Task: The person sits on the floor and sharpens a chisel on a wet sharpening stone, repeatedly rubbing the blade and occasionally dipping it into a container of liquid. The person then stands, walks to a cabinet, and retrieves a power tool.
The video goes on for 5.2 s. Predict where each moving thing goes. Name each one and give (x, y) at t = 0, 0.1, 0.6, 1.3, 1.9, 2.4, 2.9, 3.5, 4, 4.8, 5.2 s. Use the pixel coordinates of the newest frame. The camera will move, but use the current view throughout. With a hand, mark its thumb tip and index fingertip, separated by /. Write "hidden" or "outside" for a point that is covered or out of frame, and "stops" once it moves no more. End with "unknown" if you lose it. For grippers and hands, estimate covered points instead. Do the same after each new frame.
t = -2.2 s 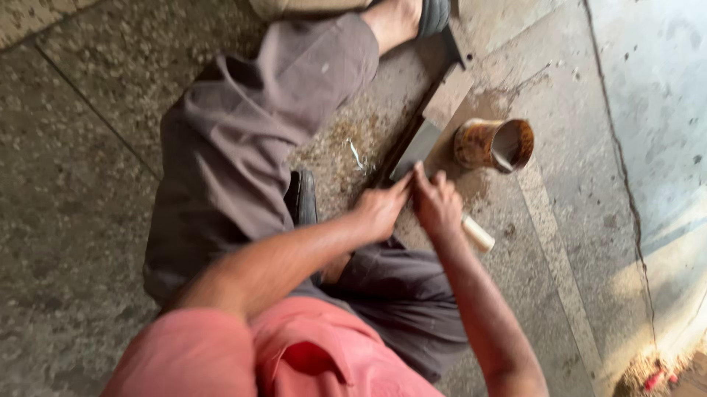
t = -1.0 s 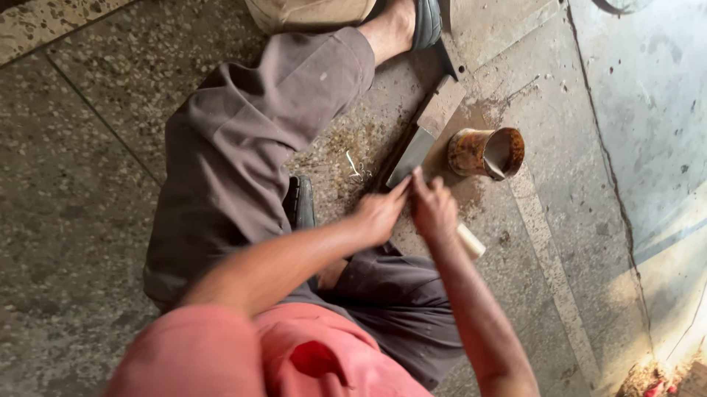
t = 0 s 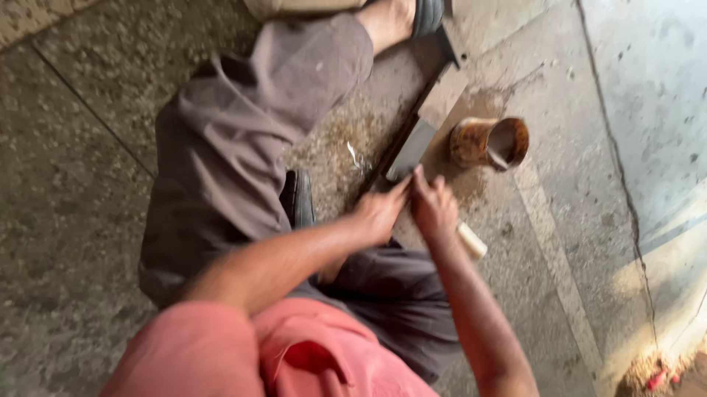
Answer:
chisel with cream handle: (449, 215) (460, 189) (459, 184) (435, 191) (427, 190) (429, 201) (426, 211) (430, 192) (430, 189) (425, 206) (420, 225)
left hand: (385, 214)/(411, 177) (397, 197)/(423, 163) (397, 197)/(423, 162) (375, 209)/(405, 184) (370, 212)/(381, 171) (375, 196)/(396, 160) (374, 202)/(405, 165) (372, 184)/(394, 148) (373, 189)/(397, 154) (372, 200)/(394, 165) (367, 211)/(391, 174)
right hand: (424, 183)/(423, 159) (433, 172)/(435, 151) (430, 171)/(434, 148) (419, 169)/(418, 171) (406, 189)/(396, 164) (414, 184)/(409, 152) (405, 183)/(412, 154) (403, 172)/(416, 149) (396, 178)/(410, 153) (397, 185)/(411, 159) (392, 201)/(414, 170)

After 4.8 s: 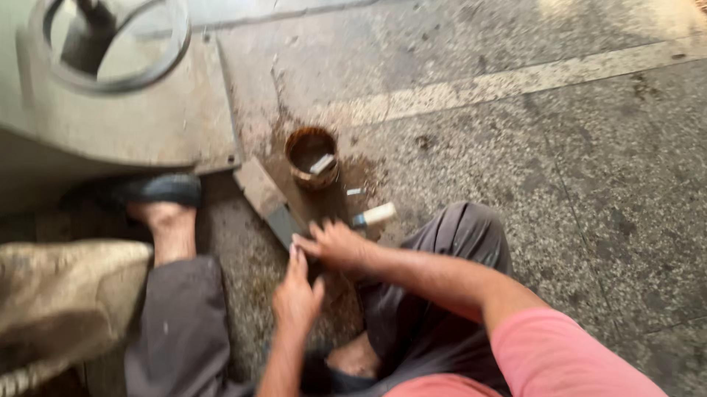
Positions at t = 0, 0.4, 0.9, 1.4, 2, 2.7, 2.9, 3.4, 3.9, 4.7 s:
chisel with cream handle: (346, 226) (360, 239) (356, 232) (345, 216) (331, 199) (350, 232) (331, 211) (332, 209) (342, 222) (345, 221)
left hand: (320, 280)/(296, 249) (327, 289)/(303, 255) (329, 279)/(303, 244) (322, 273)/(296, 238) (315, 260)/(286, 225) (320, 281)/(292, 244) (314, 268)/(285, 233) (309, 261)/(283, 228) (315, 272)/(289, 237) (320, 276)/(297, 242)
right hand: (316, 249)/(292, 236) (328, 261)/(299, 239) (326, 252)/(296, 232) (323, 250)/(291, 224) (320, 246)/(290, 217) (318, 248)/(289, 228) (315, 241)/(287, 221) (317, 240)/(286, 218) (315, 243)/(286, 222) (327, 245)/(296, 228)

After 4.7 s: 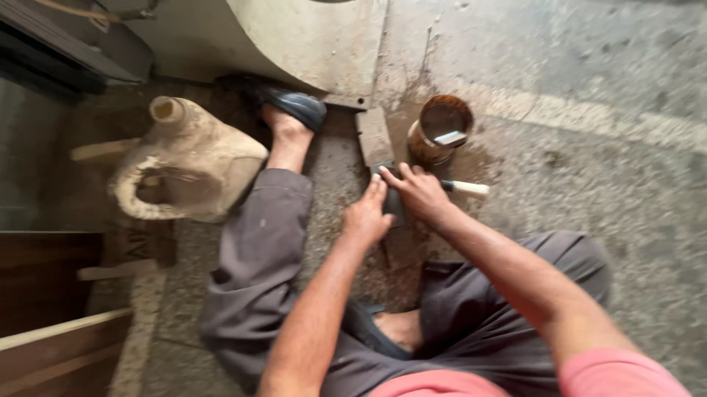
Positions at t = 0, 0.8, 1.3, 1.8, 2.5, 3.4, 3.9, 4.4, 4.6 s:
chisel with cream handle: (433, 183) (444, 211) (443, 191) (445, 191) (443, 190) (692, 336) (700, 393) outside (598, 391)
left hand: (391, 228)/(379, 189) (405, 267)/(396, 230) (409, 233)/(390, 194) (416, 231)/(386, 185) (407, 233)/(383, 185) (277, 310)/(241, 297) (432, 330)/(423, 298) (553, 355)/(553, 314) (591, 371)/(589, 329)
right hand: (407, 201)/(383, 175) (415, 221)/(391, 207) (408, 193)/(390, 178) (402, 197)/(387, 175) (401, 194)/(385, 174) (617, 298)/(625, 267) (638, 336)/(635, 306) outside/(661, 366) (617, 373)/(579, 337)

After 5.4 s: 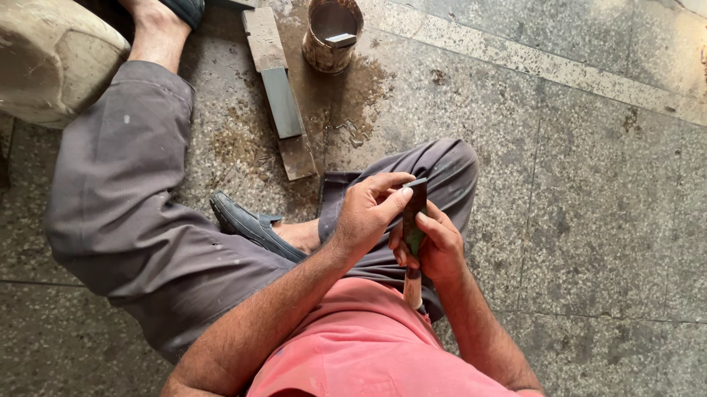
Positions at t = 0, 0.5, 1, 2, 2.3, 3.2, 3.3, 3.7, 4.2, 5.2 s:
chisel with cream handle: (413, 237) (410, 230) (355, 108) (353, 100) (356, 113) (378, 112) (417, 132) (529, 238) (445, 235) (419, 213)
left hand: (406, 193)/(411, 180) (377, 184)/(384, 186) (325, 166)/(320, 129) (325, 154)/(304, 111) (324, 163)/(306, 119) (255, 145)/(244, 117) (190, 184)/(167, 158) (198, 181)/(174, 160) (421, 194)/(432, 187) (404, 179)/(409, 173)
right hand: (425, 212)/(398, 198) (420, 206)/(391, 207) (316, 112)/(297, 92) (316, 103)/(288, 89) (323, 111)/(291, 99) (357, 106)/(350, 88) (402, 119)/(393, 107) (482, 217)/(486, 196) (470, 211)/(441, 207) (434, 182)/(412, 187)

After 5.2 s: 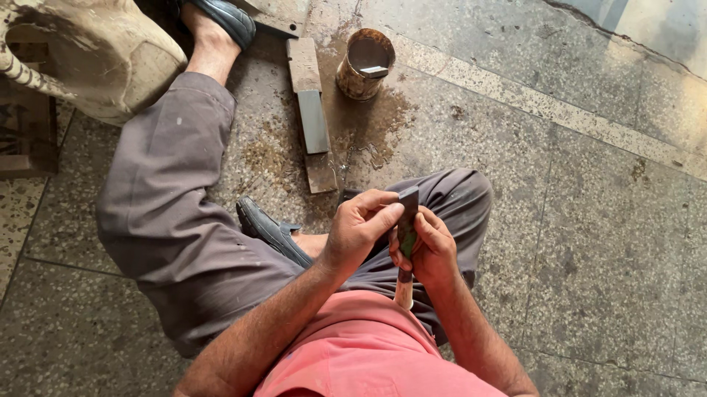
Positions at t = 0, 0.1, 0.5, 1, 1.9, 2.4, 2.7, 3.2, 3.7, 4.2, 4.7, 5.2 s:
chisel with cream handle: (407, 243) (403, 240) (343, 220) (234, 220) (257, 217) (256, 217) (255, 217) (255, 217) (252, 215) (253, 215) (256, 219) (255, 212)
grey sharpening stone: (314, 121) (314, 121) (314, 121) (314, 121) (366, 23) (364, 39) (364, 48) (355, 50) (342, 31) (358, 46) (334, 18) outside
rusty tin can: (366, 64) (366, 64) (366, 64) (366, 64) (366, 64) (366, 64) (366, 64) (366, 64) (347, 56) (351, 58) (332, 28) outside
left hand: (395, 207)/(400, 203) (393, 207)/(395, 200) (339, 196)/(350, 185) (210, 178)/(230, 181) (257, 196)/(256, 182) (255, 195)/(253, 180) (254, 193)/(252, 179) (254, 192)/(251, 179) (251, 190)/(247, 179) (250, 191)/(244, 177) (251, 195)/(239, 179) (251, 190)/(247, 177)
right hand: (424, 214)/(402, 217) (419, 210)/(397, 214) (355, 204)/(343, 201) (309, 119)/(328, 98) (376, 4)/(389, 6) (360, 47)/(372, 39) (362, 64)/(371, 47) (356, 67)/(354, 57) (352, 49)/(341, 5) (379, 46)/(374, 49) (360, 27)/(353, 32) outside/(335, 2)

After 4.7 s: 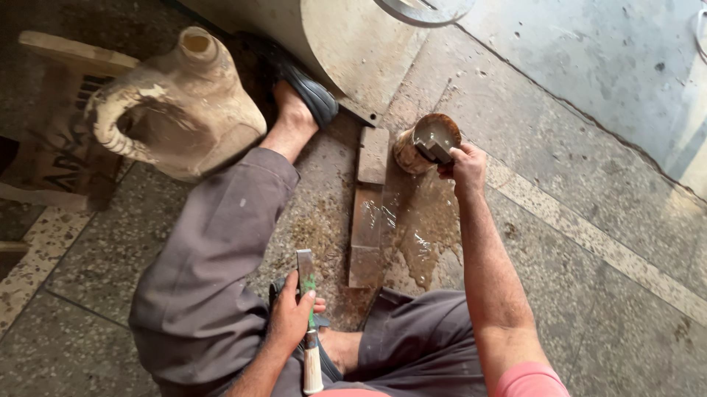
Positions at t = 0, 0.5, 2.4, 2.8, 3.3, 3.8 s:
chisel with cream handle: (309, 315) (310, 309) hidden outside outside (438, 359)
grey sharpening stone: (439, 152) (417, 107) stops
rusty tin can: (426, 143) (435, 108) stops
right hand: (452, 148)/(444, 149) (441, 121)/(435, 119) (471, 379)/(491, 380) outside outside outside

